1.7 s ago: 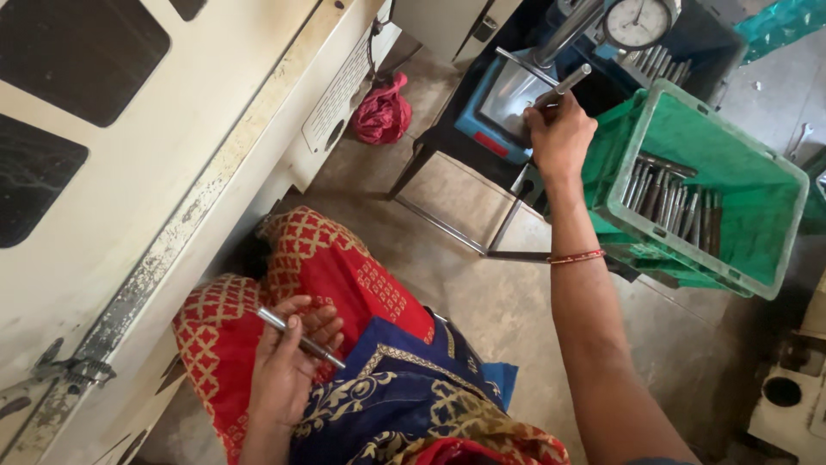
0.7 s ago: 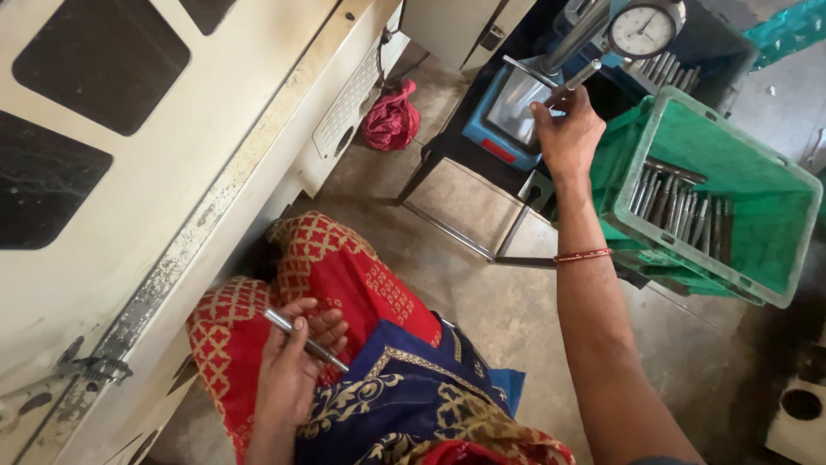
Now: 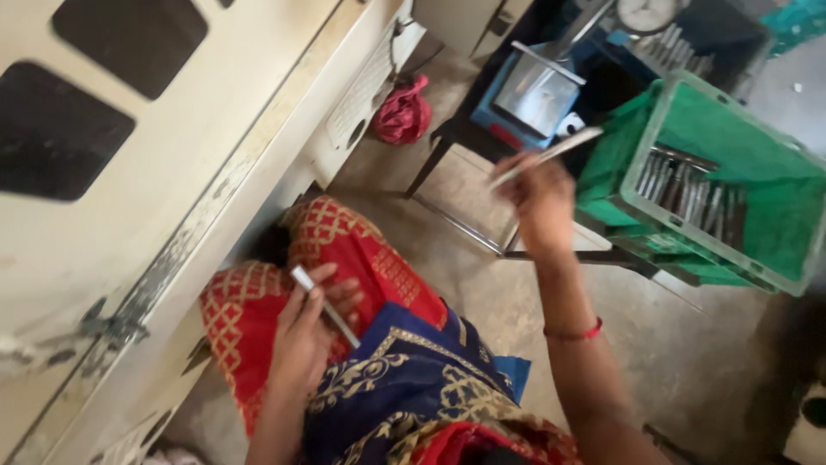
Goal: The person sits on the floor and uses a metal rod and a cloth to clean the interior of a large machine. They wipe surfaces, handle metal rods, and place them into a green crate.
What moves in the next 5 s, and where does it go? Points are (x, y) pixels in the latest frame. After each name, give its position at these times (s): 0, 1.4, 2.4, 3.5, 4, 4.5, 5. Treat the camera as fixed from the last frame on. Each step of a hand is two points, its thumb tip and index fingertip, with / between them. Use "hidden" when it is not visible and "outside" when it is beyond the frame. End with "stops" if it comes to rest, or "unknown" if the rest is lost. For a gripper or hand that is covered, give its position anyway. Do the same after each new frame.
shiny steel rod: (327, 307) (545, 184) (402, 278) (356, 322) (345, 322) (354, 324) (334, 321)
shiny steel rod: (545, 156) (555, 181) (418, 280) (386, 296) (368, 303) (369, 303) (351, 310)
flat slotted metal gauge: hidden (579, 173) (389, 313) (354, 323) (335, 323) (327, 319) (322, 334)
left hand: (317, 289)/(332, 268) (390, 289)/(409, 280) (367, 283)/(373, 260) (345, 293)/(368, 294) (324, 293)/(347, 294) (315, 297)/(340, 298) (313, 300)/(335, 298)
right hand: (529, 165)/(514, 172) (546, 190)/(569, 184) (403, 306)/(399, 291) (375, 330)/(372, 309) (369, 321)/(366, 321) (353, 341)/(359, 309) (356, 336)/(346, 308)

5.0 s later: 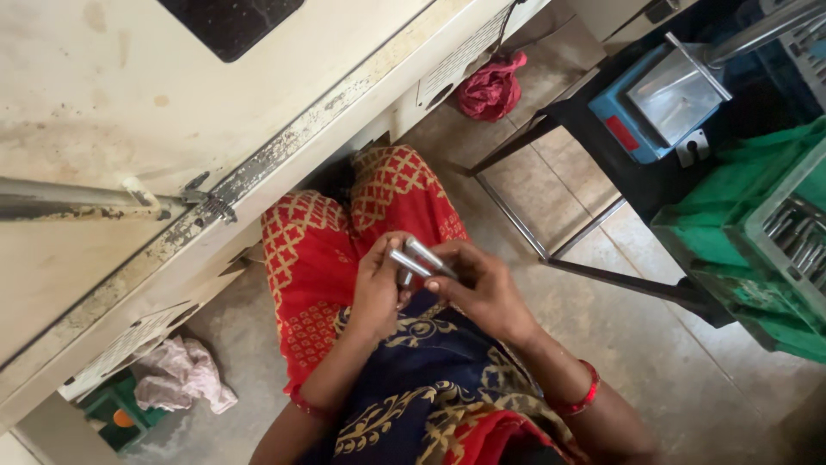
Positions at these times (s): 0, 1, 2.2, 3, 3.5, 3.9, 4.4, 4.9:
shiny steel rod: (413, 265) hidden (617, 210) (388, 265) (325, 292) (317, 300) (305, 296) (309, 301)
shiny steel rod: (432, 260) hidden (631, 218) (403, 258) (379, 289) (373, 295) (360, 294) (365, 285)
flat slotted metal gauge: (405, 273) (464, 263) (643, 164) stops
left hand: (392, 239)/(413, 244) (438, 258)/(443, 237) (413, 262)/(424, 250) (373, 253)/(394, 235) (296, 282)/(337, 249) (284, 293)/(329, 258) (285, 303)/(322, 263) (297, 306)/(327, 256)
right hand: (431, 286)/(426, 256) (482, 251)/(473, 261) (626, 198)/(632, 196) (410, 275)/(406, 233) (396, 316)/(377, 271) (394, 319)/(375, 281) (377, 318)/(364, 288) (383, 307)/(371, 277)

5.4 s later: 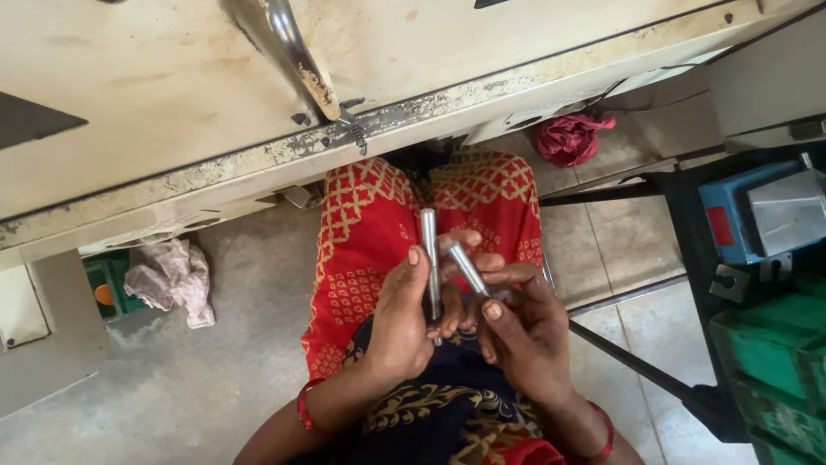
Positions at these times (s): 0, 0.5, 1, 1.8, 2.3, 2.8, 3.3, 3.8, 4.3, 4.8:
shiny steel rod: (431, 269) (428, 266) (439, 258) (473, 266) (464, 274) (439, 243) (423, 254) (412, 251) (399, 256) (409, 256)
shiny steel rod: (471, 274) (475, 279) (431, 290) (445, 308) (435, 308) (422, 268) (461, 277) (452, 281) (443, 281) (448, 273)
left hand: (410, 247)/(469, 241) (417, 254)/(456, 233) (413, 257)/(460, 250) (454, 283)/(477, 271) (444, 271)/(470, 273) (415, 263)/(440, 241) (407, 259)/(440, 237) (400, 261)/(435, 241) (393, 272)/(426, 249) (400, 269)/(431, 243)
right hand: (490, 300)/(490, 277) (480, 304)/(494, 278) (467, 276)/(471, 238) (489, 253)/(478, 234) (484, 259)/(477, 234) (441, 305)/(438, 261) (481, 305)/(478, 270) (472, 309)/(468, 274) (463, 309)/(454, 282) (473, 296)/(458, 273)

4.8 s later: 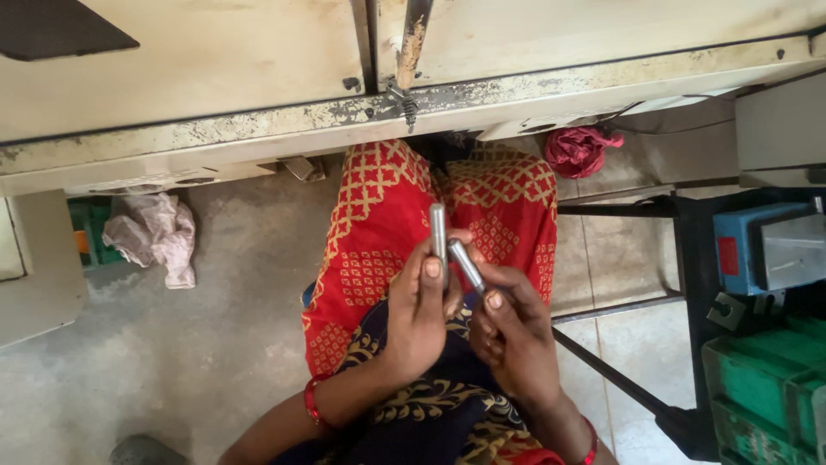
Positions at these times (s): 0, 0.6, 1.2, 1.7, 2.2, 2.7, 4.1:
shiny steel rod: (440, 248) (434, 251) (421, 249) (442, 263) (428, 262) (450, 245) (435, 252)
shiny steel rod: (470, 270) (469, 277) (454, 280) (474, 268) (461, 273) (430, 267) (489, 295)
left hand: (430, 260)/(463, 238) (420, 256)/(460, 237) (415, 266)/(456, 252) (431, 269)/(466, 248) (405, 251)/(460, 249) (414, 252)/(457, 227) (445, 274)/(462, 246)
right hand: (493, 297)/(480, 271) (499, 306)/(482, 276) (477, 307)/(469, 282) (501, 292)/(485, 280) (496, 292)/(481, 285) (446, 314)/(452, 282) (488, 307)/(488, 288)

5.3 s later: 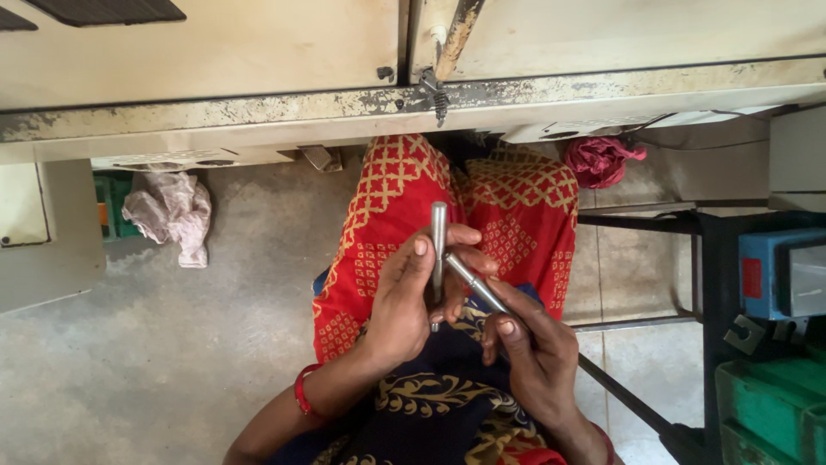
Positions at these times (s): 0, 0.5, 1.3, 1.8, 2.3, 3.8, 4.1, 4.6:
shiny steel rod: (438, 261) (431, 253) (442, 265) (437, 259) (424, 258) (459, 276) (475, 267) (502, 280)
shiny steel rod: (480, 287) (473, 290) (483, 286) (477, 288) (466, 291) (542, 286) (553, 273) (550, 261)
left hand: (419, 237)/(471, 237) (418, 249)/(468, 241) (416, 244)/(474, 226) (413, 246)/(468, 231) (404, 255)/(461, 238) (445, 263)/(482, 228) (467, 281)/(480, 223) (482, 295)/(495, 255)
right hand: (504, 320)/(497, 281) (491, 316)/(487, 283) (510, 319)/(497, 282) (505, 320)/(493, 286) (488, 320)/(478, 291) (533, 315)/(523, 291) (521, 300)/(516, 277) (517, 285)/(507, 267)

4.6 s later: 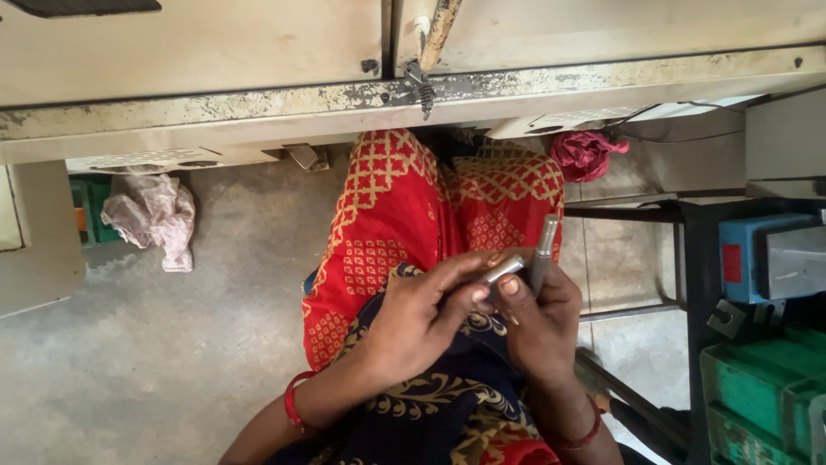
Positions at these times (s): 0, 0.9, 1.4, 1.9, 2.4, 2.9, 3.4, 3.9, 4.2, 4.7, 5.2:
shiny steel rod: (494, 275) (493, 275) (444, 247) (433, 244) (435, 243) (433, 247) (447, 261) (438, 255) (436, 255) (432, 256) (429, 261)
shiny steel rod: (542, 256) (543, 247) (498, 276) (471, 287) (470, 285) (464, 289) (487, 270) (475, 289) (470, 291) (460, 293) (485, 284)
left hand: (475, 290)/(487, 250) (471, 285)/(488, 270) (430, 249)/(456, 246) (418, 243)/(446, 231) (422, 248)/(451, 235) (422, 258)/(450, 241) (428, 256)/(463, 228) (421, 250)/(461, 233) (418, 256)/(460, 233) (418, 266)/(461, 233) (420, 249)/(456, 231)
right hand: (510, 280)/(499, 262) (514, 275)/(497, 259) (495, 305)/(496, 259) (472, 318)/(481, 274) (477, 318)/(480, 280) (472, 316)/(475, 280) (495, 301)/(493, 264) (485, 320)/(485, 281) (484, 323)/(483, 285) (476, 324)/(473, 293) (493, 317)/(490, 283)

